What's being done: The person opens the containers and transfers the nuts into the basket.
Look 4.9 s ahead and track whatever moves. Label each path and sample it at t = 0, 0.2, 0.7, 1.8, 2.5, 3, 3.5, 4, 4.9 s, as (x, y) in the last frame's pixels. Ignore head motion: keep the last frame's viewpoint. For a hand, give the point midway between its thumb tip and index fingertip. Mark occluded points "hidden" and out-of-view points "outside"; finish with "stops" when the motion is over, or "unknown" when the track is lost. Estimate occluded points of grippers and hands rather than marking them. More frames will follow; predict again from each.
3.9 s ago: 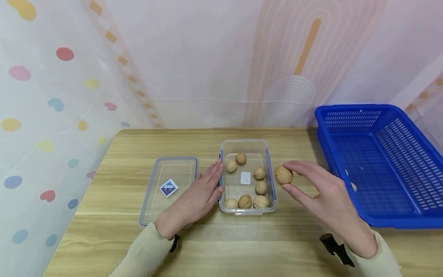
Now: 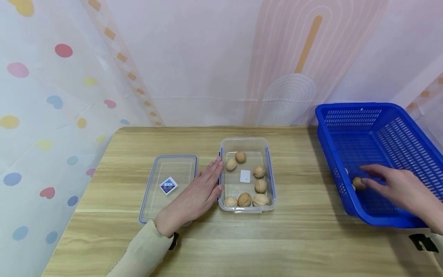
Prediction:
right hand: (350, 174) (353, 172) (347, 170) (272, 185) (244, 182) (233, 185) (230, 192) (232, 198) (231, 193)

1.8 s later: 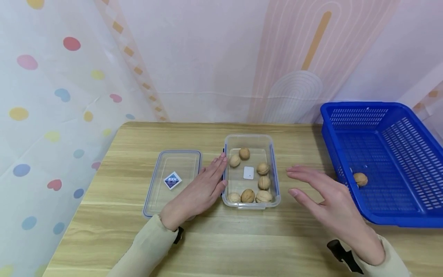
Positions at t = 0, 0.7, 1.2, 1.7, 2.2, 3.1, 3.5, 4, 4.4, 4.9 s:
oval ridged walnut: (248, 196) (248, 196) (248, 196) (248, 196) (247, 196) (246, 190) (251, 183) (274, 179) (301, 179) (350, 175)
right hand: (277, 182) (248, 178) (236, 181) (234, 189) (235, 194) (235, 189) (240, 182) (265, 178) (291, 177) (339, 173)

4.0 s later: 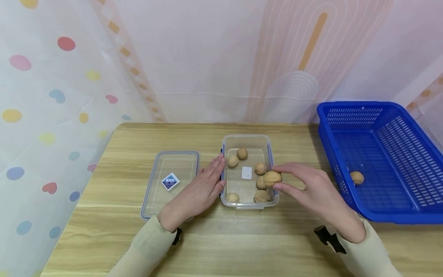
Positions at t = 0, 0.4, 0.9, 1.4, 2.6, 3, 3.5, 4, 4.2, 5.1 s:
oval ridged walnut: (272, 178) (299, 178) (348, 174) (386, 173) (384, 167) (376, 171) (372, 178) (370, 185) stops
right hand: (263, 178) (290, 176) (336, 172) (377, 164) (375, 163) (364, 169) (362, 175) (361, 182) (362, 182) (351, 167)

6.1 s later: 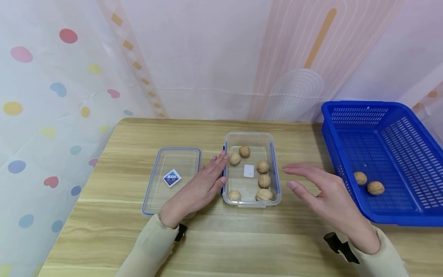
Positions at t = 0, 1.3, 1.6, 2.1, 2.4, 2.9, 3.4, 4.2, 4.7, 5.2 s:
pale walnut: (235, 195) (235, 195) (235, 195) (235, 195) (234, 195) (235, 192) (243, 183) (267, 181) (296, 176) (330, 169)
right hand: (275, 176) (228, 183) (225, 188) (224, 193) (224, 195) (224, 191) (232, 181) (258, 177) (286, 174) (320, 169)

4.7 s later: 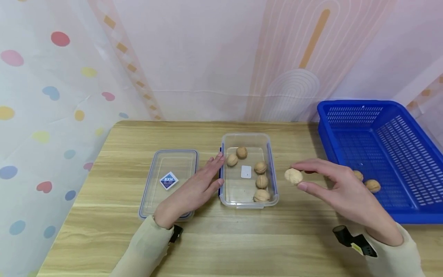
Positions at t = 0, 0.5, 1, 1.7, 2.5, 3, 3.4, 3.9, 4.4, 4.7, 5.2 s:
pale walnut: (293, 176) (327, 169) (362, 165) (378, 168) (374, 174) (369, 174) stops
right hand: (284, 175) (317, 169) (351, 162) (366, 164) (364, 170) (364, 170) (371, 163) (321, 166) (273, 156) (255, 150) (233, 155)

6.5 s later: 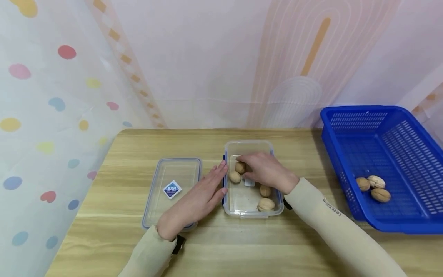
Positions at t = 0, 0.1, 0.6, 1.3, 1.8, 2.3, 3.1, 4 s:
small brown walnut: (240, 167) (240, 167) (240, 168) (253, 165) (272, 167) (301, 166) (344, 166) (399, 163)
right hand: (229, 167) (230, 166) (230, 166) (242, 164) (261, 167) (291, 167) (333, 167) (387, 158)

